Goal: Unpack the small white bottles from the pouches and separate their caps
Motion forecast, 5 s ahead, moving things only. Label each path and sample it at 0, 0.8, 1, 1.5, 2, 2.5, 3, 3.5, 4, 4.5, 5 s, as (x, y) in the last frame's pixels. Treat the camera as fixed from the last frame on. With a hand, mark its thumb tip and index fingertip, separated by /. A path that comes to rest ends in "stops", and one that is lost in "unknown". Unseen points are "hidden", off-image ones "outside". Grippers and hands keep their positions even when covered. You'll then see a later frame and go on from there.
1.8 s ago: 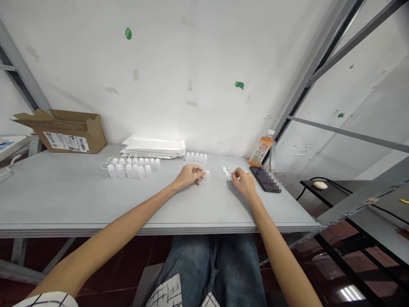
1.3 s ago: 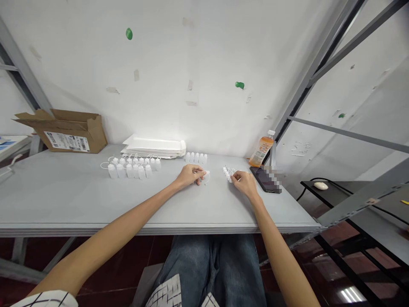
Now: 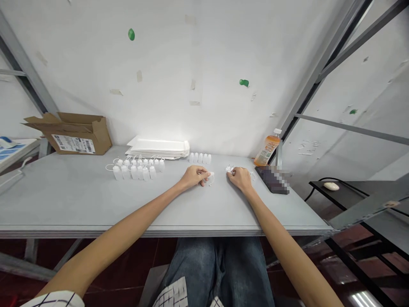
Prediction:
small white dropper bottle: (209, 176) (205, 173) (206, 173) (204, 174) (204, 173) (212, 168) stops
left hand: (213, 174)/(209, 177) (213, 174)/(208, 172) (213, 174)/(209, 172) (212, 174)/(209, 173) (211, 174)/(209, 173) (217, 166)/(215, 169) stops
right hand: (229, 173)/(231, 175) (213, 173)/(210, 174) (213, 173)/(209, 172) (213, 173)/(209, 173) (213, 173)/(209, 174) (218, 167)/(215, 166) (219, 168)/(213, 167) (219, 167)/(215, 169) (219, 168)/(215, 169) (231, 158)/(230, 155) (244, 161)/(248, 153)

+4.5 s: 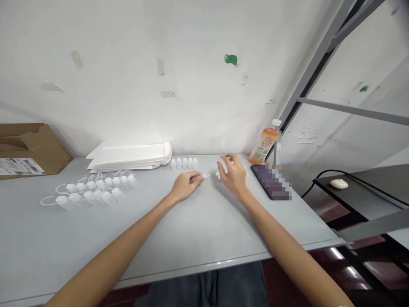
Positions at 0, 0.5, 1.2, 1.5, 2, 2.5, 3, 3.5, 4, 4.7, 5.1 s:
small white dropper bottle: (199, 177) (199, 176) (199, 177) (199, 177) (197, 176) (194, 176) (196, 175) (197, 175) (187, 171) (190, 171) (191, 172)
thin white plastic tether loop: (208, 175) (208, 173) (208, 174) (209, 174) (206, 172) (203, 174) (205, 172) (208, 171) (244, 153) (238, 169) (237, 172)
left hand: (203, 176)/(203, 178) (203, 176)/(202, 180) (204, 177)/(202, 180) (204, 177)/(202, 181) (203, 176)/(202, 177) (201, 175)/(202, 175) (204, 172)/(202, 177) (207, 170)/(203, 180) (196, 168)/(193, 172) (195, 171)/(194, 172) (196, 173)/(195, 173)
right hand: (220, 162)/(219, 157) (237, 161)/(241, 151) (241, 160)/(244, 152) (233, 161)/(235, 151) (209, 166)/(205, 165) (207, 174)/(204, 173) (209, 169)/(208, 173) (213, 168)/(211, 171) (247, 155)/(243, 157) (240, 167)/(239, 167) (238, 167)/(238, 168)

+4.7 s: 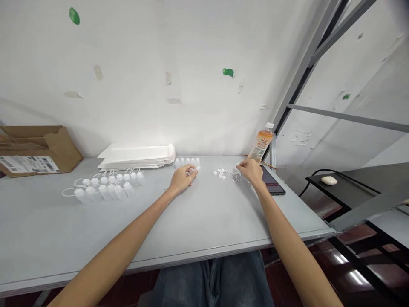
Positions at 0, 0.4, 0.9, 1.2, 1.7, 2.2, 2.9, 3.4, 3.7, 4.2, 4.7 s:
small white dropper bottle: (193, 171) (194, 171) (196, 172) (196, 173) (203, 175) (200, 174) (199, 164) (198, 164) (204, 164) stops
small white dropper bottle: (141, 178) (141, 178) (141, 178) (141, 178) (141, 178) (141, 178) (141, 178) (141, 178) (141, 178) (140, 177) (176, 157)
small white bottle cap: (140, 175) (140, 175) (140, 175) (140, 175) (140, 175) (140, 175) (140, 175) (140, 175) (140, 175) (139, 174) (180, 155)
left hand: (198, 170)/(197, 171) (198, 172)/(197, 172) (199, 174)/(198, 172) (199, 174)/(198, 172) (206, 177)/(205, 174) (204, 178)/(202, 175) (188, 167)/(191, 166) (185, 164)/(188, 163) (175, 158)/(178, 158) (140, 171)/(137, 173) (180, 155)/(181, 157)
right hand: (239, 167)/(238, 167) (237, 167)/(237, 168) (227, 163)/(227, 163) (213, 175)/(211, 171) (220, 167)/(217, 167) (216, 167)/(214, 170) (205, 165)/(204, 166) (204, 163)/(203, 162) (207, 162)/(207, 158) (210, 160)/(209, 159) (211, 154)/(209, 156)

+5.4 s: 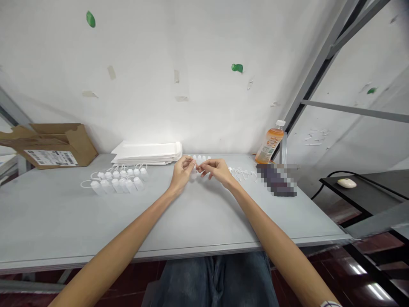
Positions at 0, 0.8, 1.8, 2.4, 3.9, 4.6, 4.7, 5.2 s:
small white bottle cap: (195, 165) (200, 169) (201, 166) (203, 165) (203, 168) stops
left hand: (197, 160)/(194, 162) (200, 172)/(199, 165) (199, 168)/(201, 166) (201, 165)/(202, 164) (203, 167)/(207, 164) (201, 175)/(206, 169) (201, 176)/(204, 166) (201, 173)/(203, 164)
right hand: (200, 164)/(200, 168) (204, 169)/(200, 170) (206, 166)/(202, 168) (210, 165)/(203, 165) (204, 179)/(202, 182) (209, 173)/(206, 174) (207, 171)/(206, 175) (201, 170)/(206, 176)

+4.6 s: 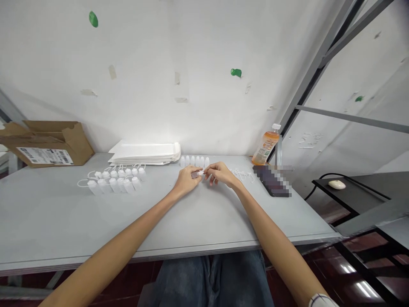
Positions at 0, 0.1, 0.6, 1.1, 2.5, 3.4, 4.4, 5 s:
small white dropper bottle: (197, 174) (198, 175) (196, 173) (196, 172) (199, 170) (198, 170) (197, 166) (199, 169)
small white bottle cap: (202, 172) (202, 174) (201, 172) (202, 169) (205, 167) (207, 169) (220, 157) (223, 171)
left hand: (200, 176)/(204, 170) (200, 176)/(202, 167) (199, 174)/(201, 165) (202, 171)/(202, 171) (200, 164)/(197, 178) (202, 167)/(201, 173) (198, 162)/(200, 166) (201, 165)/(200, 172)
right hand: (207, 174)/(204, 175) (206, 172)/(204, 175) (200, 171)/(204, 177) (201, 169)/(204, 173) (203, 165)/(206, 168) (202, 164)/(212, 174) (218, 158)/(219, 158) (225, 173)/(223, 172)

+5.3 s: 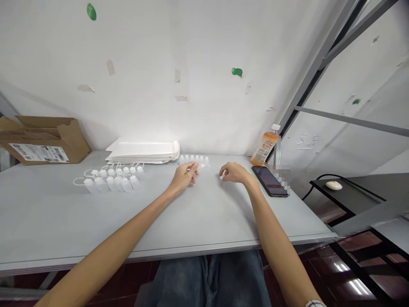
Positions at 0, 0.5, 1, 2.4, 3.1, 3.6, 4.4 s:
small white dropper bottle: (198, 166) (197, 166) (199, 169) (203, 169) (207, 169) (195, 160) (198, 172)
thin white plastic tether loop: (206, 166) (206, 166) (207, 165) (211, 166) (222, 173) (236, 157) (240, 169)
left hand: (200, 164)/(200, 170) (200, 163)/(201, 169) (203, 167)/(203, 169) (206, 167)/(208, 165) (212, 166)/(212, 169) (196, 155)/(192, 167) (200, 170)/(201, 172)
right hand: (226, 179)/(220, 178) (226, 179)/(221, 180) (207, 163)/(206, 167) (212, 166)/(217, 170) (218, 167)/(223, 169) (236, 155)/(241, 159) (242, 166)/(243, 167)

